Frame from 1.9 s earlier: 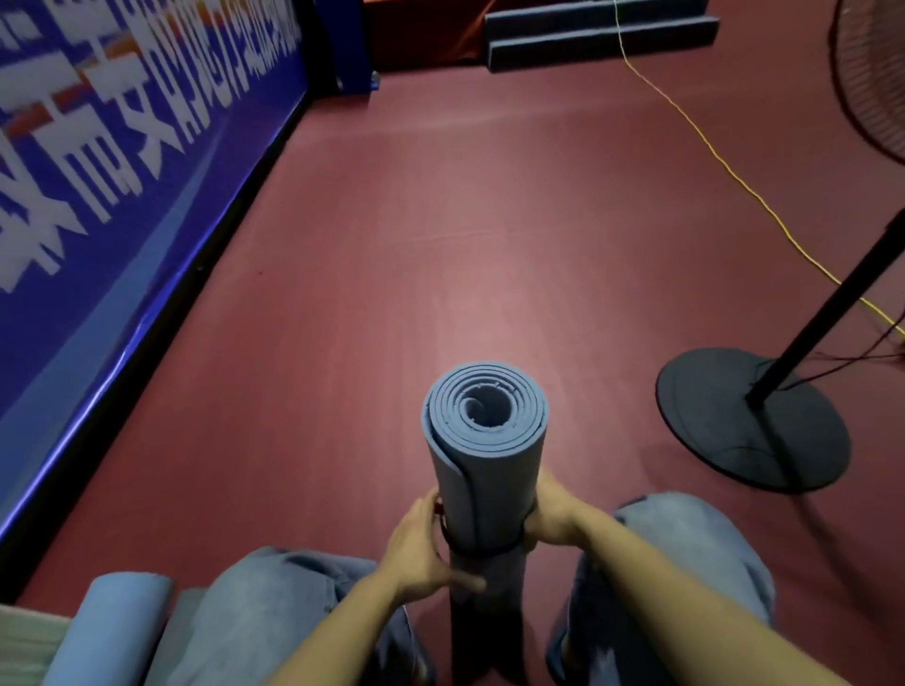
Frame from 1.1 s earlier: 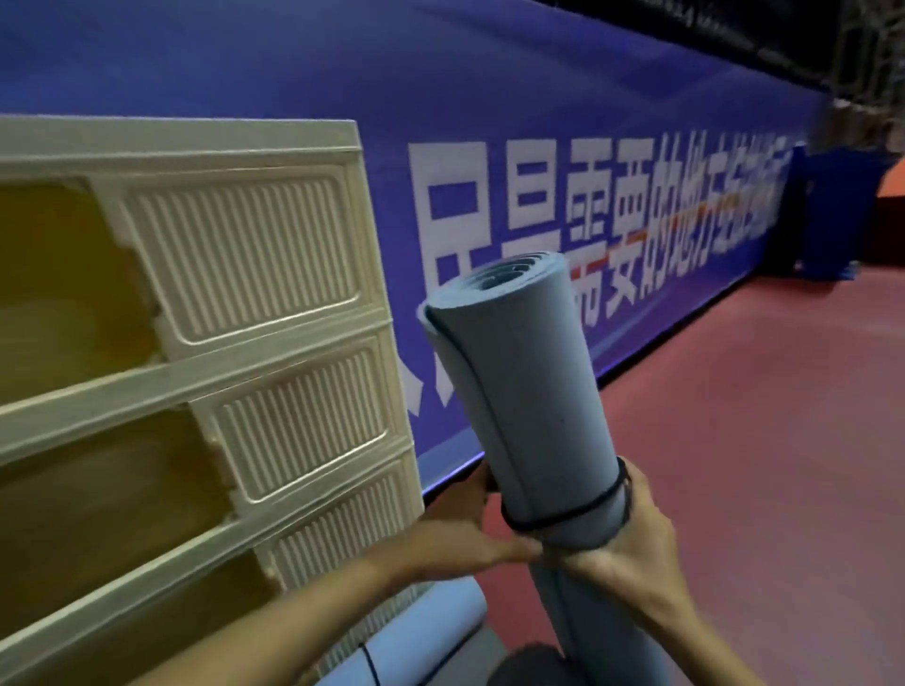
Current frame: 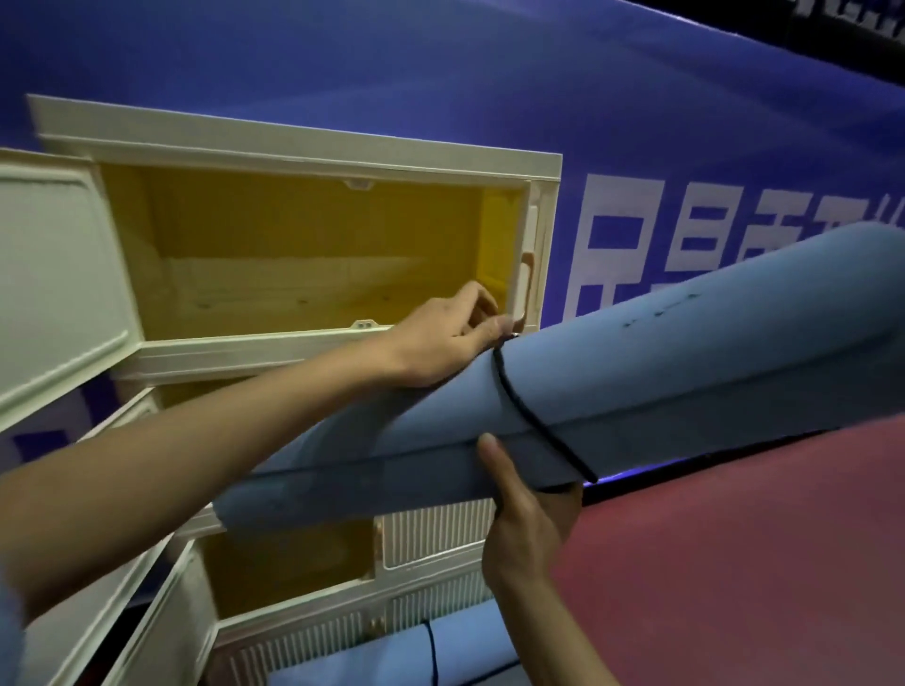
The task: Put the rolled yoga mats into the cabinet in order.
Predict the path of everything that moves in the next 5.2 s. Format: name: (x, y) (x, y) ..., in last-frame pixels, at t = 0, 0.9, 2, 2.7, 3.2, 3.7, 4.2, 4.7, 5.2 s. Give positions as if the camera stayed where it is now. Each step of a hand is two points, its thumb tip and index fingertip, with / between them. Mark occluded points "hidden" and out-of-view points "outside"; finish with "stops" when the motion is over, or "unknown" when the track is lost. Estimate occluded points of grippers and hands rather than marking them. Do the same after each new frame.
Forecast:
grey-blue yoga mat: (552, 410) (531, 302) (376, 284) (360, 292) (349, 298) (311, 289) (311, 289) (311, 289) hidden
cream ribbed cabinet door: (526, 262) (633, 206) (621, 279) (613, 276) (543, 283) (469, 253) (443, 255) (453, 253) (462, 249)
cream ribbed cabinet door: (59, 283) (59, 283) (59, 283) (59, 283) (59, 283) (59, 283) outside (168, 326) (228, 267)
left hand: (514, 316)/(497, 315) (483, 362)/(503, 247) (353, 335)/(386, 248) unknown
right hand: (481, 442)/(542, 417) (560, 373)/(620, 333) (678, 340)/(689, 331) (668, 346)/(672, 357) (562, 317)/(559, 312) (396, 297)/(402, 305) (380, 302)/(389, 302) (388, 297)/(402, 256) (391, 302)/(402, 237)

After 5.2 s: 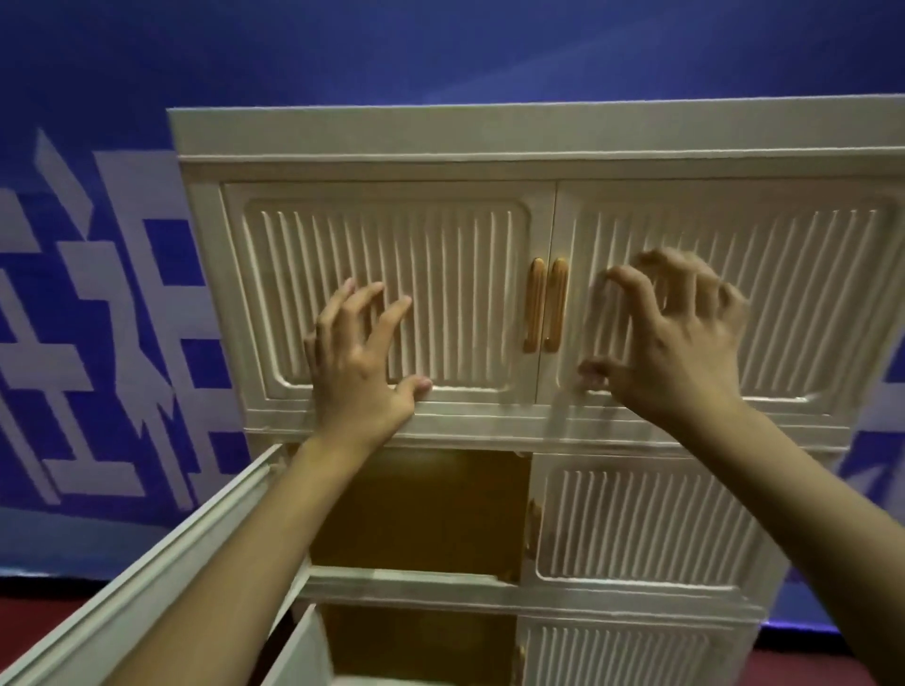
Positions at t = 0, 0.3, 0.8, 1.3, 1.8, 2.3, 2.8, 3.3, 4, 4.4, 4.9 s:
light blue yoga mat: hidden outside outside outside outside outside outside outside outside outside (558, 673)
cream ribbed cabinet door: (721, 290) (701, 313) stops
cream ribbed cabinet door: (651, 526) (651, 526) (677, 557) outside outside stops
left hand: (427, 375)/(401, 300) (464, 440)/(439, 430) (606, 637)/(600, 635) outside outside outside outside outside outside outside/(588, 634) (474, 681)/(558, 591)
right hand: (583, 372)/(615, 271) (623, 447)/(644, 374) outside outside outside outside outside outside outside outside outside

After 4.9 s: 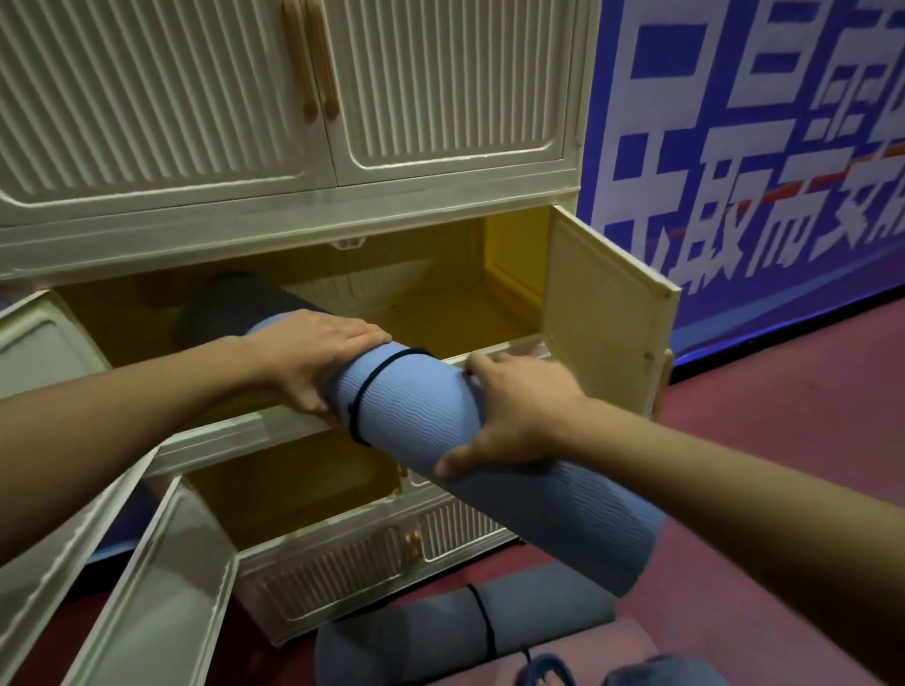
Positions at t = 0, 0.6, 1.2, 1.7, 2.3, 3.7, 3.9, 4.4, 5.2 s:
light blue yoga mat: (410, 406) (392, 366) (368, 304) (345, 323) (366, 331) (342, 343) (342, 343) (342, 343) hidden
cream ribbed cabinet door: (608, 311) (608, 311) (608, 311) (608, 311) (608, 311) (520, 304) (497, 317) (493, 303) (454, 292)
cream ribbed cabinet door: (50, 347) (50, 347) (50, 347) (50, 347) (50, 347) (50, 347) outside (219, 396) (236, 335)
left hand: (339, 425)/(394, 341) (343, 389)/(372, 321) (333, 352)/(313, 313) (357, 358)/(315, 323) (371, 372)/(330, 368) outside outside (260, 438)/(229, 364) (386, 501)/(385, 488)
right hand: (436, 472)/(474, 388) (523, 463)/(529, 360) (500, 325)/(483, 257) (488, 321)/(460, 272) (502, 334)/(478, 285) (485, 374)/(504, 272) (457, 378)/(469, 276) (450, 386)/(445, 296) (449, 499)/(455, 455)

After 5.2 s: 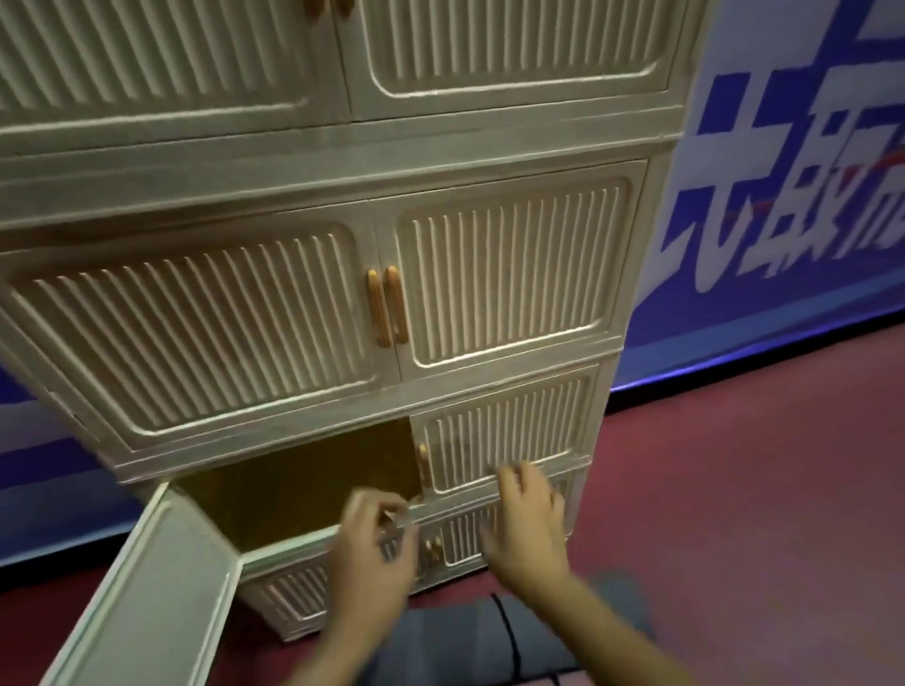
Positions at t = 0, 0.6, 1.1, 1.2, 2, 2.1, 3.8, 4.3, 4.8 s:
dark grey yoga mat: (488, 636) (488, 636) (488, 636) (488, 636) (497, 630) (499, 624) (458, 441) (443, 449) (433, 441)
cream ribbed cabinet door: (506, 431) (501, 429) (590, 484) (631, 495) (695, 483) (695, 483) (695, 483) (695, 483) (666, 469)
left hand: (409, 527)/(409, 515) (458, 453)/(422, 424) (539, 579)/(549, 580) (536, 573)/(546, 575) (526, 678)/(501, 587) (531, 666)/(508, 590) (466, 470)/(437, 465) (455, 484)/(429, 420) (476, 496)/(466, 436)
right hand: (485, 523)/(493, 469) (536, 608)/(550, 579) outside/(506, 684) (509, 685)/(505, 629) (600, 553)/(617, 523) (597, 553)/(612, 525) (541, 522)/(555, 494) (518, 527)/(530, 495) (713, 492)/(731, 453)

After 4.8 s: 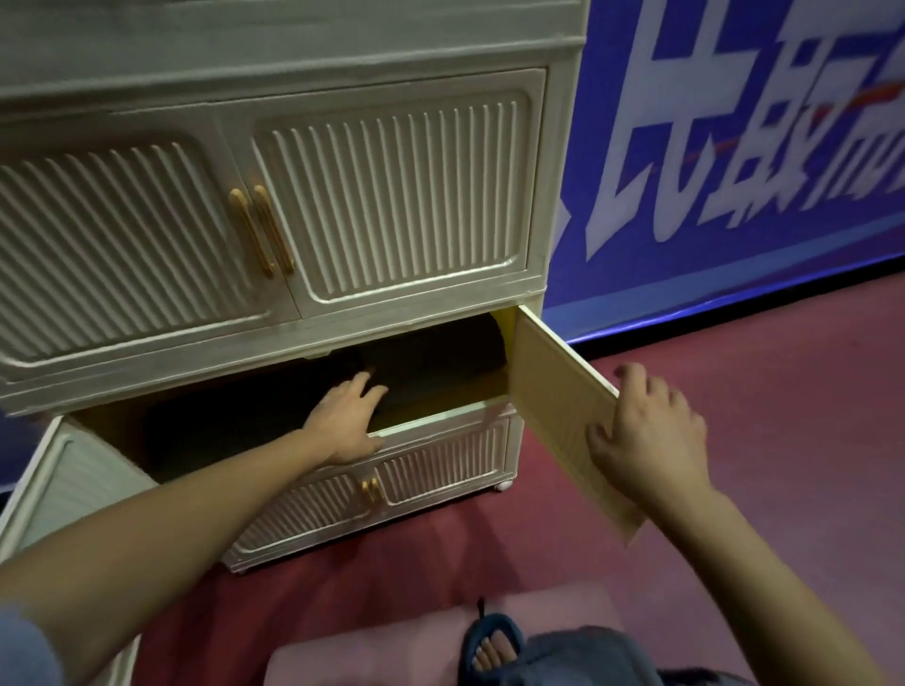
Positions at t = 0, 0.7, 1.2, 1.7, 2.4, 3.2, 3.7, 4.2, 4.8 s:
pink yoga mat: (445, 644) (445, 644) (445, 644) (445, 644) (445, 644) (445, 644) (438, 662) (450, 675) outside
cream ribbed cabinet door: (573, 410) (500, 440) (448, 406) (423, 367) stops
cream ribbed cabinet door: (71, 488) (182, 522) (217, 474) (199, 444) (195, 435) stops
cream ribbed cabinet door: (441, 464) (441, 464) (441, 464) (441, 464) (441, 464) (468, 474) (496, 486) (508, 512) (522, 507)
cream ribbed cabinet door: (300, 512) (300, 512) (300, 512) (300, 512) (280, 515) (289, 529) stops
left hand: (389, 438)/(385, 380) (1, 677)/outside (266, 488)/(186, 475) (281, 429)/(232, 434) (390, 491)/(372, 499) (415, 558)/(378, 549) (435, 620)/(438, 611) (477, 671)/(468, 650) (449, 670)/(447, 620)
right hand: (603, 430)/(625, 391) (468, 519)/(493, 445) (379, 482)/(453, 413) (354, 450)/(397, 384) (395, 561)/(410, 551) (417, 512)/(420, 456) (463, 575)/(465, 525) (519, 585)/(513, 531) (523, 582)/(525, 545)

